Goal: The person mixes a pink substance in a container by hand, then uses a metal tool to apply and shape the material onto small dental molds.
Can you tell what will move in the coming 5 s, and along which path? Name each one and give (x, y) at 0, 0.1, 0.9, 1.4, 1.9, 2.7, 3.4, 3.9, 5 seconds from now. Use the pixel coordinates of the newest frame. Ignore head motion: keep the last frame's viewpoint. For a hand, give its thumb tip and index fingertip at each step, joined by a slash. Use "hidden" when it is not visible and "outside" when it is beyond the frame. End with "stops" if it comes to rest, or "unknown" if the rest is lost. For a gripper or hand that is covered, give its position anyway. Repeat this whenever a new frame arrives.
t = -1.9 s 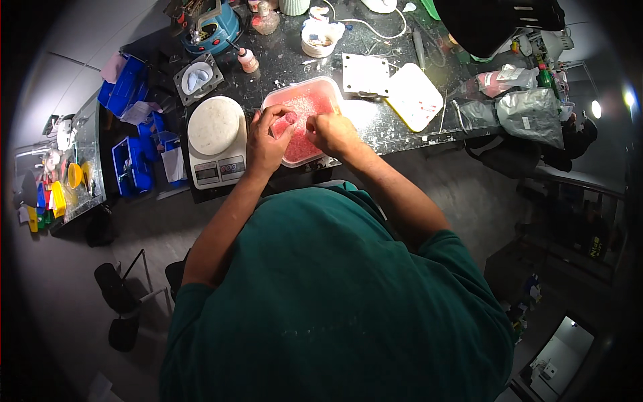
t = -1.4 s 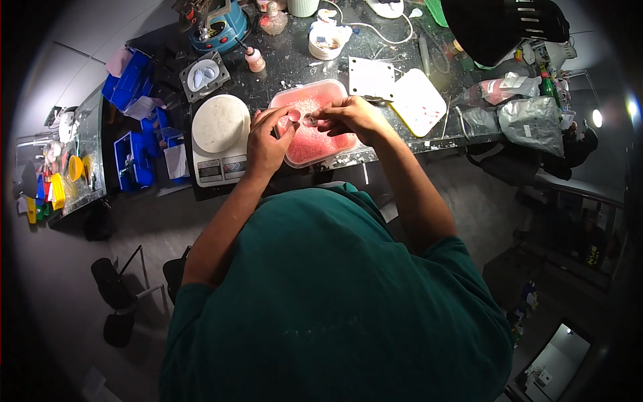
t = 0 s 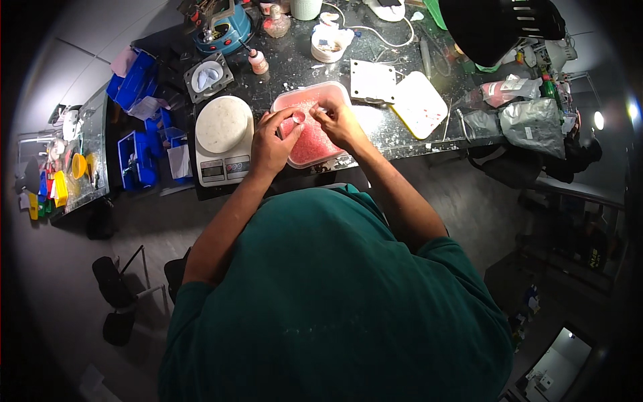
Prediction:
small metal cap: (320, 112) (316, 119) (320, 117) (318, 120) (309, 144) (305, 110) (305, 110) (322, 118) (301, 115)
right hand: (311, 111)/(315, 114) (312, 117)/(319, 120) (316, 123)/(320, 114) (314, 124)/(315, 114) (310, 146)/(311, 139) (308, 117)/(312, 109) (309, 117)/(312, 109) (321, 122)/(321, 109) (305, 122)/(304, 105)

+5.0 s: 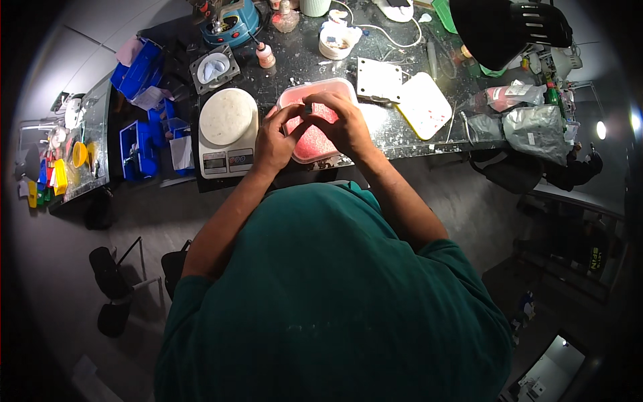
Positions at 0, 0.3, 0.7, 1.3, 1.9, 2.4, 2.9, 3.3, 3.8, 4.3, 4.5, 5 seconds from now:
small metal cap: (305, 110) (330, 99) (326, 112) (310, 128) (305, 132) (311, 99) (299, 105) (317, 86) (306, 134) (307, 133) (314, 104) (303, 96)
right hand: (310, 117)/(309, 100) (327, 101)/(326, 92) (327, 114)/(322, 110) (311, 129)/(309, 126) (308, 135)/(310, 127) (320, 104)/(317, 95) (313, 116)/(306, 100) (320, 100)/(320, 88) (312, 136)/(310, 132) (313, 133)/(312, 129) (320, 110)/(319, 104) (312, 108)/(311, 94)

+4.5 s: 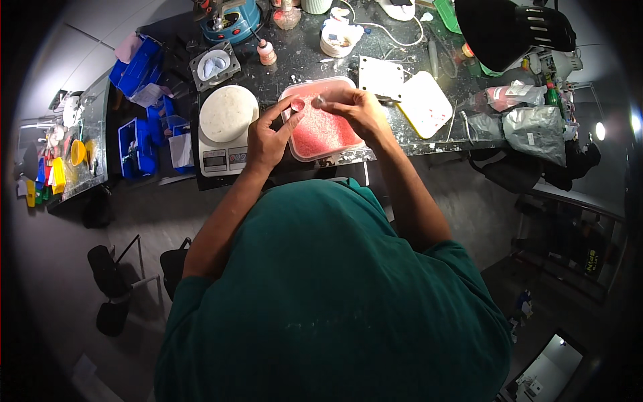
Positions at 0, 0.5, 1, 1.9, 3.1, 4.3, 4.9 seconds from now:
small metal cap: (318, 102) (307, 93) (308, 110) (320, 89) (320, 126) (313, 112) (301, 80)
left hand: (301, 116)/(297, 98) (304, 116)/(299, 102) (307, 121)/(303, 101) (307, 115)/(303, 100) (305, 108)/(302, 84) (297, 109)/(291, 88) (302, 106)/(296, 87)
right hand: (323, 108)/(322, 102) (316, 106)/(316, 91) (318, 118)/(315, 103) (323, 97)/(323, 78) (319, 128)/(319, 122) (324, 107)/(320, 109) (314, 89)/(315, 75)

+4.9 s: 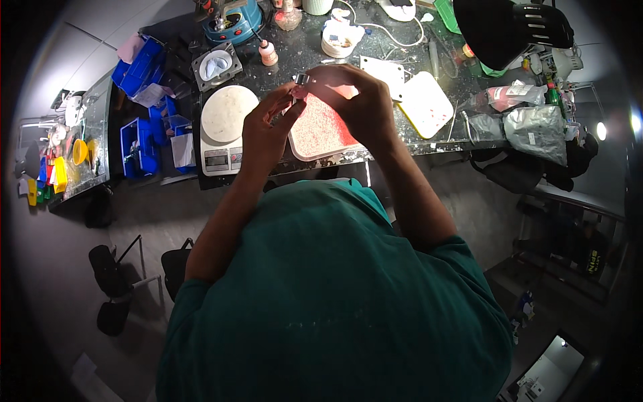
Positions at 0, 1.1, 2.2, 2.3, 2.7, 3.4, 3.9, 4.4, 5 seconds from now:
metal cartridge tube: (291, 100) (296, 111) (301, 106) (303, 111) (304, 116) (305, 118) (311, 123) (307, 122) (279, 107)
small metal cap: (300, 79) (308, 101) (308, 96) (312, 101) (312, 109) (317, 112) (326, 116) (318, 117) (273, 101)
left hand: (302, 106)/(296, 87) (308, 112)/(306, 94) (315, 111)/(312, 93) (317, 112)/(315, 92) (316, 123)/(317, 102) (318, 123)/(312, 104) (320, 130)/(320, 110) (316, 130)/(318, 105) (280, 104)/(288, 96)
right hand: (313, 88)/(314, 75) (318, 109)/(322, 96) (327, 98)/(316, 88) (330, 97)/(309, 95) (319, 108)/(300, 111) (319, 112)/(300, 115) (328, 113)/(306, 117) (318, 114)/(301, 121) (324, 104)/(297, 118)

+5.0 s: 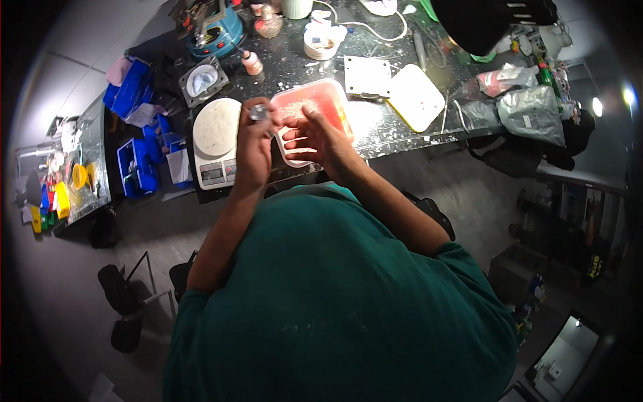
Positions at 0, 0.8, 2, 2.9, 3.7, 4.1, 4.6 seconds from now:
metal cartridge tube: (263, 118) (264, 120) (294, 91) (308, 91) (278, 101) (268, 106) (289, 114)
small metal cap: (257, 113) (256, 116) (282, 85) (296, 79) (273, 94) (263, 98) (286, 107)
steel scissors: hidden (382, 57) (382, 57) (383, 43) (349, 161) (344, 174) (277, 116)
left hand: (264, 114)/(271, 105) (261, 114)/(269, 123) (282, 81)/(290, 89) (278, 78)/(306, 84) (276, 92)/(283, 98) (263, 94)/(275, 100) (289, 107)/(302, 111)
right hand: (308, 109)/(284, 126) (333, 120)/(329, 117) (396, 65)/(393, 50) (401, 53)/(397, 43) (377, 182)/(350, 164) (369, 196)/(352, 178) (340, 125)/(329, 109)

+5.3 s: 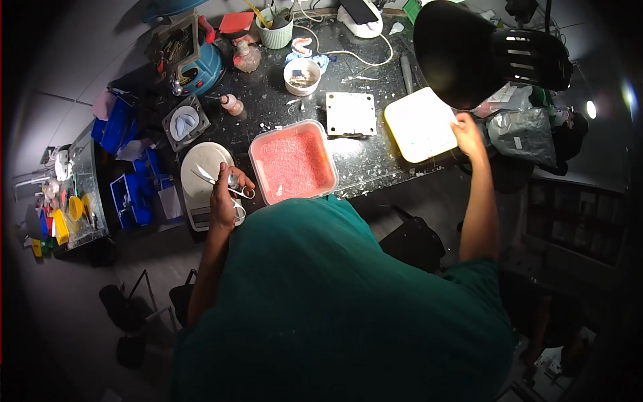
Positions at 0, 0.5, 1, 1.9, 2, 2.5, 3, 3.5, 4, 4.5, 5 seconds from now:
metal cartridge tube: (236, 183) hidden hidden hidden hidden (262, 165) (245, 159) (227, 163) (232, 167) (238, 160) (233, 162)
small metal cap: hidden hidden hidden hidden hidden hidden hidden (219, 162) (225, 168) (245, 155) (242, 155)
plastic tub of pink granules: (292, 164) (289, 173) (289, 169) (453, 121) (455, 121) (445, 106) stops
yellow plastic lid: (423, 125) (288, 164) (287, 163) (468, 115) (469, 115) (457, 102) stops
steel scissors: (223, 188) (238, 184) (238, 182) (230, 186) (232, 184) (250, 176) (253, 168) (294, 177) (291, 175) (285, 173) (283, 173)
left hand: (219, 164)/(239, 183) (249, 164)/(257, 176) (257, 167)/(262, 168) (239, 164)/(248, 181) (241, 160)/(252, 176) (261, 159)/(267, 168) (235, 151)/(252, 157) (222, 163)/(231, 167) (223, 164)/(235, 173) (240, 166)/(242, 150) (244, 167)/(233, 149)
right hand: (447, 121)/(449, 119) (330, 160)/(337, 150) (326, 152)/(329, 162) (479, 121)/(472, 122) (474, 115)/(468, 118) (347, 156)/(346, 147) (277, 193)/(274, 170) (283, 209)/(297, 190) (281, 212)/(291, 192) (291, 217)/(309, 189) (290, 212)/(312, 191)

